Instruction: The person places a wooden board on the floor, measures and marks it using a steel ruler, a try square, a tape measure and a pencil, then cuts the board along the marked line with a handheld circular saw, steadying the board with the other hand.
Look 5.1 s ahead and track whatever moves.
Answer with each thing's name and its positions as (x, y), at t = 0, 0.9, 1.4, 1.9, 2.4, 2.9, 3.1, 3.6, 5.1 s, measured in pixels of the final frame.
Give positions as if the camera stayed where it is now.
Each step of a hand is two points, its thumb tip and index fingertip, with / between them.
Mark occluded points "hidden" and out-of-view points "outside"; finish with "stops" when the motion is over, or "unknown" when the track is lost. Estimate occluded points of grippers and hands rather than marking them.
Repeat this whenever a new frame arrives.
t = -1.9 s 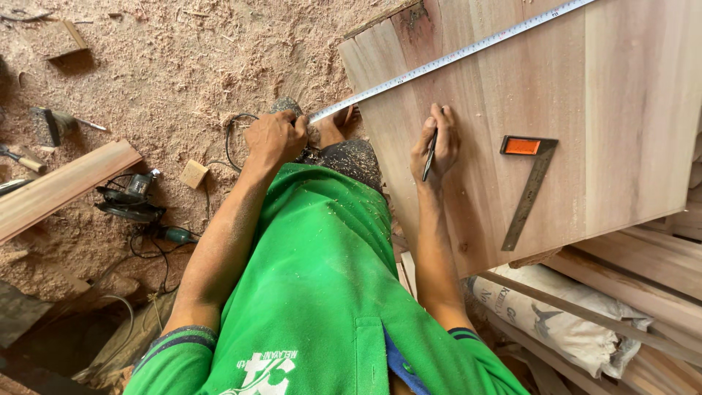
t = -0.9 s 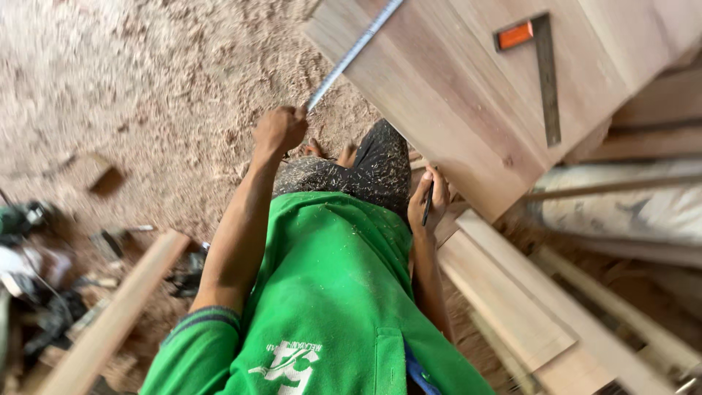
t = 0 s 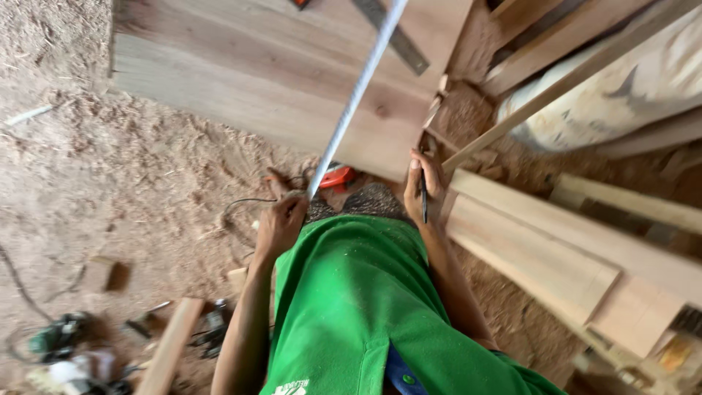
red and black tape measure: (296, 211) (350, 235) (346, 236) (357, 229) stops
black pen: (423, 192) (496, 142) (493, 134) (437, 99) (370, 146) (373, 153) (373, 152) (371, 152) (451, 81)
left hand: (303, 203)/(302, 206) (359, 226)/(356, 229) (356, 225)/(352, 228) (361, 221)/(358, 223) stops
right hand: (416, 162)/(415, 152) (484, 113)/(478, 105) (477, 104)/(471, 96) (407, 118)/(404, 118) (369, 171)/(371, 170) (370, 176)/(371, 174) (370, 175)/(371, 173) (370, 175)/(370, 173) (421, 97)/(415, 102)

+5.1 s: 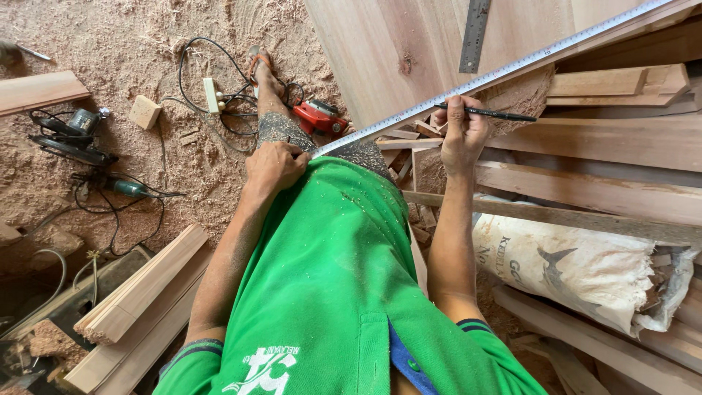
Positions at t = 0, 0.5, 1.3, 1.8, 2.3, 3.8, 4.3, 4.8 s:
red and black tape measure: (294, 160) (295, 159) (259, 18) outside outside outside outside hidden
black pen: (488, 113) (489, 118) (519, 116) (453, 76) (417, 135) hidden hidden (440, 35)
long dark wooden straightedge: (570, 219) (570, 219) (570, 219) hidden hidden (646, 238) (661, 231) outside
left hand: (308, 156)/(303, 154) (310, 156)/(305, 154) (266, 7)/(273, 17) outside outside (317, 97)/(310, 82) (336, 92)/(333, 88) outside
right hand: (457, 100)/(447, 102) (459, 105)/(448, 108) (495, 88)/(486, 91) (485, 40)/(465, 61) (405, 102)/(401, 115) (601, 228)/(615, 217) (517, 209)/(517, 203) (422, 20)/(442, 13)

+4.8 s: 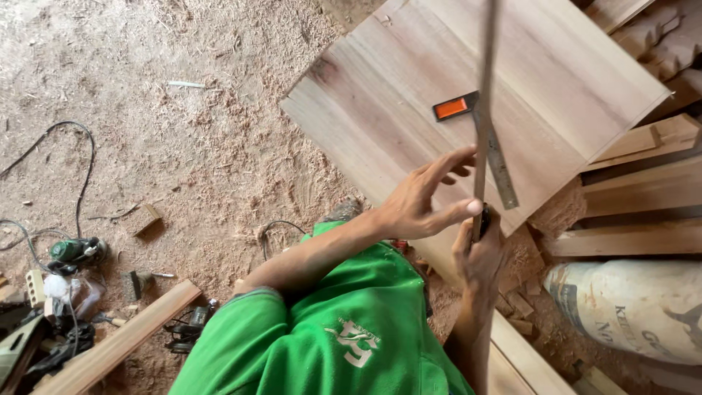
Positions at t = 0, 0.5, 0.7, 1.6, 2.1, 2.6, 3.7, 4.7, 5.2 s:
black pen: (485, 219) (434, 236) (431, 227) (467, 265) (476, 325) (480, 308) (461, 315) (466, 313) (460, 293)
long dark wooden straightedge: (485, 121) (370, 165) (370, 174) (393, 192) (395, 195) (395, 197) (400, 221) (400, 220) (379, 185)
left hand: (469, 202)/(466, 150) (361, 151)/(367, 155) (351, 152)/(354, 164) (304, 128)/(303, 122) (304, 132)/(309, 129) (296, 91)/(298, 93) (292, 94)/(292, 96) (296, 95)/(293, 95) (293, 84)/(296, 83)
right hand: (468, 216)/(478, 204) (417, 240)/(444, 220) (412, 237)/(439, 218) (463, 243)/(470, 247) (474, 301)/(470, 301) (482, 283)/(479, 280) (470, 290)/(464, 288) (479, 286)/(466, 286) (467, 263)/(471, 267)

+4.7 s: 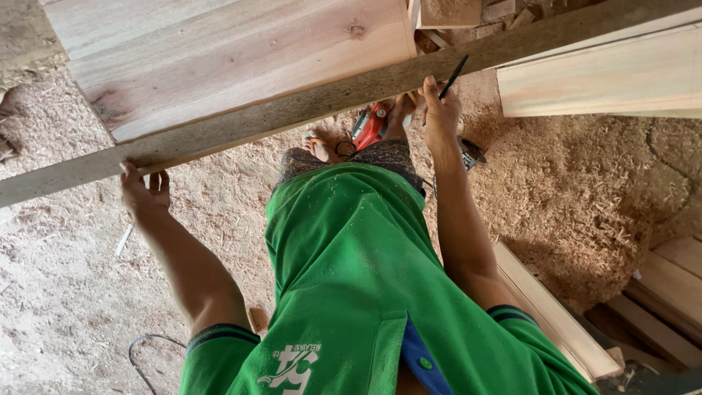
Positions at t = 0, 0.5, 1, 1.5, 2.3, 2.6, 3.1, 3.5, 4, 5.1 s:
black pen: (448, 86) (424, 80) (425, 79) (426, 80) (446, 70) (444, 73) (438, 73) (450, 79) (369, 154) (136, 180)
long dark wooden straightedge: (318, 103) (267, 107) (263, 109) (262, 112) (307, 99) (310, 100) (262, 109) (262, 108) (257, 103) (251, 117)
left hand: (116, 152)/(122, 153) (99, 150)/(106, 144) (98, 156)/(104, 149) (95, 154)/(103, 145) (151, 141)/(156, 141) (149, 143)/(156, 141) (222, 118)/(221, 116) (238, 115)/(244, 114) (241, 107)/(241, 110) (272, 118)/(260, 140)
right hand: (425, 52)/(421, 68) (395, 52)/(404, 48) (397, 53)/(404, 60) (400, 55)/(405, 60) (416, 40)/(419, 43) (415, 43)/(418, 49) (411, 46)/(419, 47) (430, 52)/(430, 60) (347, 135)/(346, 136) (127, 179)/(119, 168)

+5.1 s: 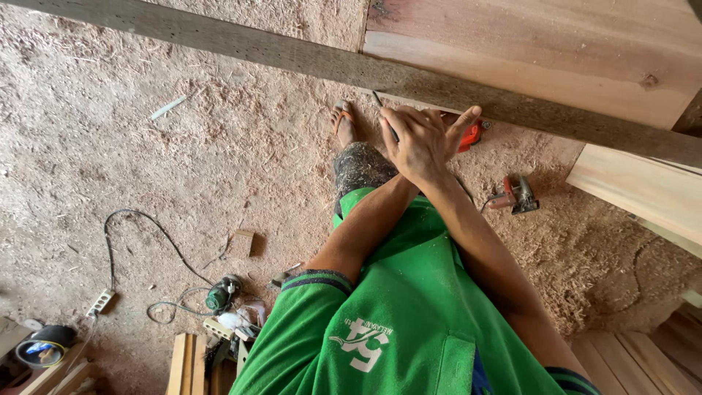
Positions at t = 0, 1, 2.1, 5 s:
black pen: (385, 115) (504, 146) (564, 164) hidden
long dark wooden straightedge: (439, 90) (436, 83) (433, 90) (410, 77)
left hand: (478, 110)/(440, 117) (471, 97)/(459, 99) (438, 93)/(425, 103) (310, 127)/(308, 130)
right hand: (376, 110)/(377, 95) (495, 135)/(497, 128) (560, 154)/(562, 147) unknown

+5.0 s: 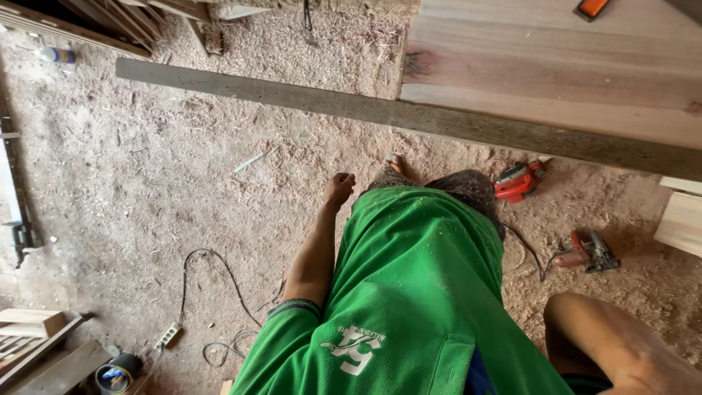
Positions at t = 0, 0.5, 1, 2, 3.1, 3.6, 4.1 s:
long dark wooden straightedge: (450, 122) (450, 122) (450, 122) (519, 107) outside outside outside
left hand: (358, 168)/(357, 172) (338, 190)/(337, 194) (355, 155)/(358, 152) (289, 103)/(295, 95) outside outside outside

